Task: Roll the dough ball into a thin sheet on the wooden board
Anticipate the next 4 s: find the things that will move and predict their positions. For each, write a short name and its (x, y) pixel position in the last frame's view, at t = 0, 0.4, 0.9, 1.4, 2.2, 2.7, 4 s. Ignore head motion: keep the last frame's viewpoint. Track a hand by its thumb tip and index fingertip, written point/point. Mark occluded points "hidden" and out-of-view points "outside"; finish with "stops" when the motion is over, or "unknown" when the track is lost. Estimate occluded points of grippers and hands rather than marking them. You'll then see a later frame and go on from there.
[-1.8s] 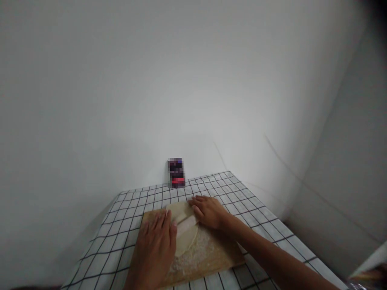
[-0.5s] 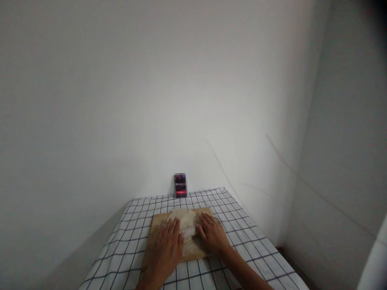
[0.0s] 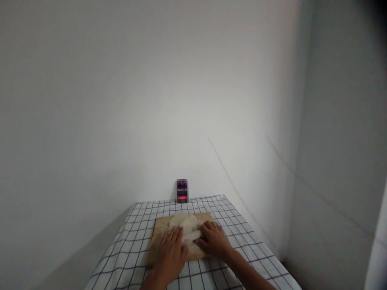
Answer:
wooden rolling pin: (191, 237) (185, 228) (186, 227) (185, 233) (185, 231) stops
left hand: (185, 246)/(184, 229) (174, 222)/(175, 216) (177, 216)/(181, 211) (174, 225)/(178, 216) (175, 223)/(179, 215) (176, 223)/(178, 216) (176, 220)/(178, 214)
right hand: (197, 241)/(200, 233) (192, 232)/(198, 234) (195, 220)/(195, 223) (191, 241)/(192, 229) (193, 224)/(193, 225) (191, 225)/(191, 221) (191, 220)/(191, 221)

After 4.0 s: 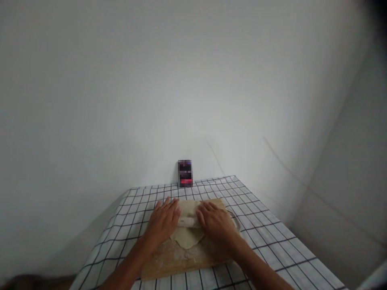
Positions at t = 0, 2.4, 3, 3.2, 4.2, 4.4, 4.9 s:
wooden rolling pin: (188, 222) (228, 216) (196, 230) (196, 231) (199, 233) (202, 239) (199, 232)
left hand: (178, 210)/(180, 202) (184, 267)/(196, 251) (183, 211)/(184, 206) (182, 207)/(184, 208) (185, 220)/(184, 208) (189, 226)/(186, 212) (185, 223)/(184, 209)
right hand: (198, 212)/(198, 210) (242, 238)/(252, 249) (205, 215)/(219, 228) (206, 212)/(207, 217) (206, 209)/(203, 206) (214, 225)/(209, 216) (205, 211)/(202, 210)

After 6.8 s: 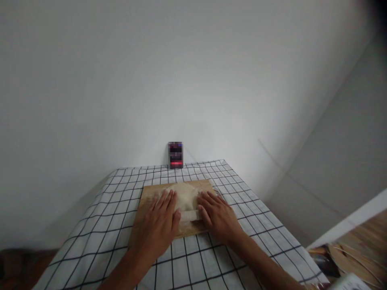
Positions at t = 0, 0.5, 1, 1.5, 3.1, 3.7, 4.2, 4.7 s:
wooden rolling pin: (188, 216) (189, 213) (186, 208) (188, 208) (180, 191) (180, 195) (180, 194) (177, 195)
left hand: (178, 212)/(177, 195) (179, 210)/(177, 194) (175, 202)/(172, 190) (178, 204)/(176, 190) (171, 181)/(171, 178) (169, 189)/(170, 184) (169, 187)/(171, 182) (161, 191)/(164, 185)
right hand: (199, 208)/(195, 201) (200, 202)/(195, 195) (190, 188)/(189, 187) (193, 191)/(190, 186) (189, 180)/(188, 178) (187, 185)/(188, 188) (187, 187)/(185, 186) (190, 182)/(188, 184)

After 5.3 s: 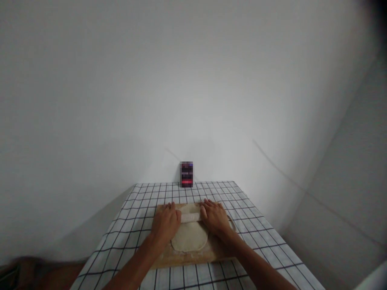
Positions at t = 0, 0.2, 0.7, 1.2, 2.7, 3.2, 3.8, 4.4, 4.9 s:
wooden rolling pin: (190, 217) (190, 218) (189, 221) (191, 224) (192, 220) (195, 232) (195, 219) (192, 214) (193, 227)
left hand: (176, 212)/(177, 211) (174, 215)/(177, 214) (175, 215)/(177, 210) (177, 217)/(179, 206) (178, 212)/(177, 203) (184, 231)/(184, 213) (183, 210)/(182, 200) (182, 206)/(179, 198) (183, 227)/(183, 213)
right hand: (202, 208)/(200, 205) (201, 204)/(200, 209) (200, 205)/(203, 210) (203, 210)/(198, 206) (199, 202)/(197, 203) (208, 225)/(205, 217) (203, 203)/(201, 197) (198, 199)/(197, 196) (205, 216)/(203, 214)

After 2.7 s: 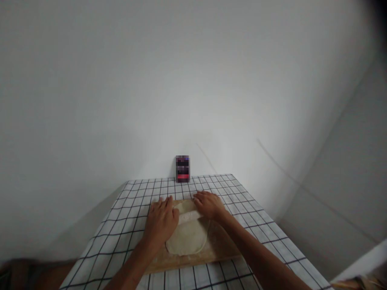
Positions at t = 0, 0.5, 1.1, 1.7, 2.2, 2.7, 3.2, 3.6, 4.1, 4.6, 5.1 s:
wooden rolling pin: (188, 217) (192, 231) (192, 216) (189, 211) (190, 225) (189, 219) (193, 242) (194, 216) (196, 224) (196, 235) (194, 214)
left hand: (173, 210)/(172, 199) (179, 230)/(179, 211) (179, 208)/(177, 196) (177, 202)/(175, 194) (178, 226)/(178, 211) (178, 211)/(175, 201) (180, 238)/(182, 217) (181, 207)/(181, 197) (184, 218)/(183, 203) (188, 237)/(187, 216) (182, 204)/(178, 196)
right hand: (196, 198)/(193, 199) (206, 222)/(202, 214) (200, 198)/(197, 192) (195, 195)/(194, 191) (202, 213)/(200, 210) (201, 204)/(199, 205) (206, 239)/(205, 224) (197, 197)/(197, 193) (205, 210)/(201, 204) (209, 229)/(206, 215) (195, 196)/(193, 192)

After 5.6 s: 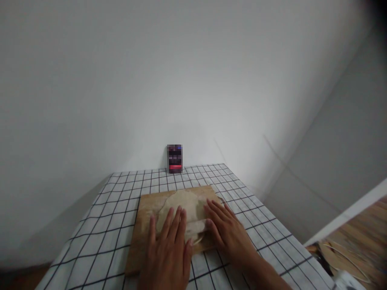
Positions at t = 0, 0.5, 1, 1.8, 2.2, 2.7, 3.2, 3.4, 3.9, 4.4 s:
wooden rolling pin: (195, 227) (192, 219) (187, 209) (187, 231) (185, 217) (185, 210) (185, 225) (185, 234) (183, 246) (201, 169)
left hand: (188, 241)/(189, 214) (188, 222)/(187, 202) (176, 195)/(175, 187) (174, 234)/(176, 209) (175, 205)/(175, 193) (174, 195)/(175, 186) (172, 220)/(174, 199) (169, 239)/(174, 213) (153, 266)/(155, 233) (186, 250)/(188, 245)
right hand: (207, 223)/(201, 207) (200, 202)/(195, 195) (193, 190)/(192, 190) (199, 232)/(195, 210) (195, 202)/(193, 193) (195, 196)/(192, 187) (197, 221)/(196, 203) (200, 238)/(196, 215) (211, 246)/(197, 236) (212, 185)/(209, 180)

